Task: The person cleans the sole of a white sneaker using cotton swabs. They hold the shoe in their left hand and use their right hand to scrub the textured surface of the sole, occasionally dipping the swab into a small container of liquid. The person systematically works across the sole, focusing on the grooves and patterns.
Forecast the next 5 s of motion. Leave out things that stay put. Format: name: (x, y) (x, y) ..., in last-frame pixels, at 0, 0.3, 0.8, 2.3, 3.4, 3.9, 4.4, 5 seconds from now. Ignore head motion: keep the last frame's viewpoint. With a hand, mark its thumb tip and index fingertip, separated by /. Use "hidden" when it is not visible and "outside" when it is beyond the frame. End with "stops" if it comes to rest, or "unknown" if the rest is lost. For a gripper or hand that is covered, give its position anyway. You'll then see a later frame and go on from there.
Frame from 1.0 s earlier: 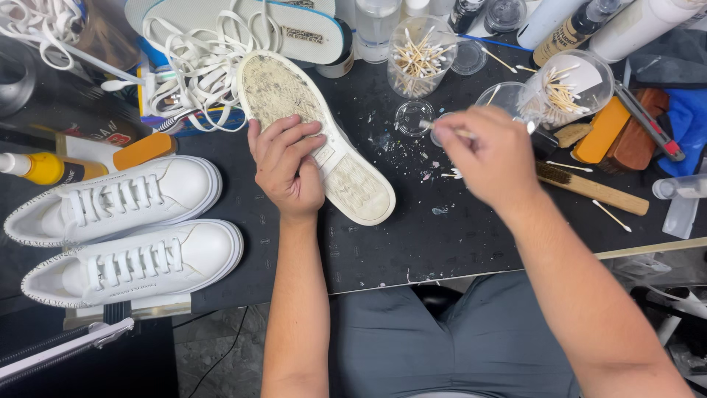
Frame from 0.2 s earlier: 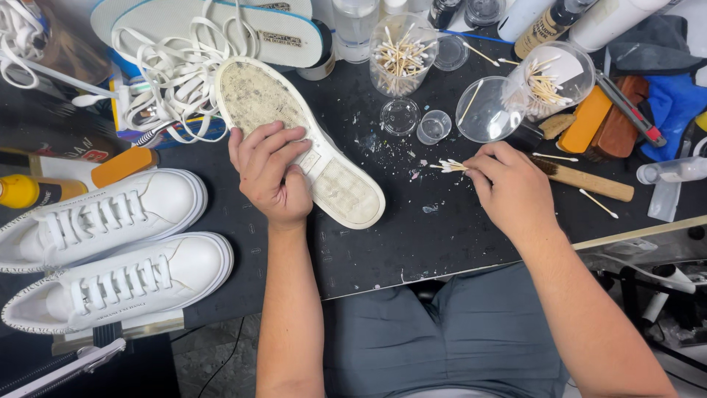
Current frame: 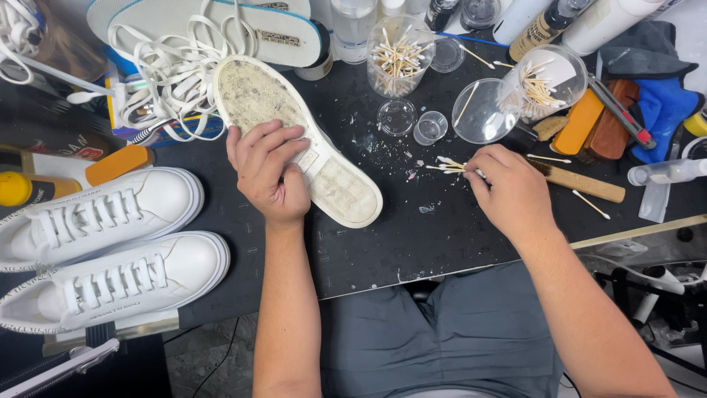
white sneaker with dirty sole: (298, 142) (297, 143) (297, 145) (297, 143) (301, 141) (309, 166) (318, 193) (316, 197)
wooden cotton swab: (464, 168) (463, 144) (442, 125) (395, 217) (393, 216) (464, 156) (439, 123) (424, 172)
left hand: (294, 164)/(306, 145) (294, 166)/(305, 147) (293, 170)/(303, 148) (289, 163)/(302, 146) (289, 201)/(334, 134) (318, 209)/(344, 150) (356, 223)/(335, 156) (365, 220)/(337, 159)
right hand: (468, 174)/(471, 170) (467, 152)/(469, 145) (440, 126)/(442, 123) (391, 218)/(394, 215) (392, 218)/(391, 216) (464, 158)/(461, 150) (439, 129)/(437, 128) (427, 174)/(424, 166)

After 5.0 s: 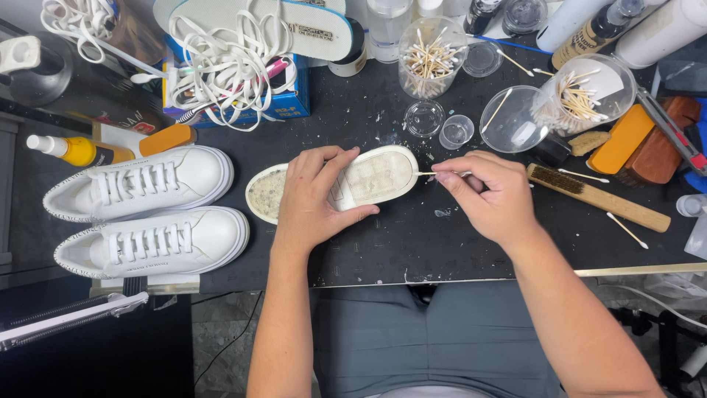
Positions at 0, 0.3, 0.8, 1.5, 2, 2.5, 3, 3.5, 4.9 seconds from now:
wooden cotton swab: (440, 174) (438, 172) (436, 185) (435, 179) (434, 187) (438, 176) (418, 209) (427, 205) (453, 142)
right hand: (442, 176)/(440, 167) (436, 174)/(434, 166) (431, 186)/(428, 183) (432, 179)/(431, 176) (430, 186)/(428, 185) (438, 176)/(436, 175) (414, 208)/(416, 205) (422, 201)/(425, 201) (450, 143)/(450, 138)

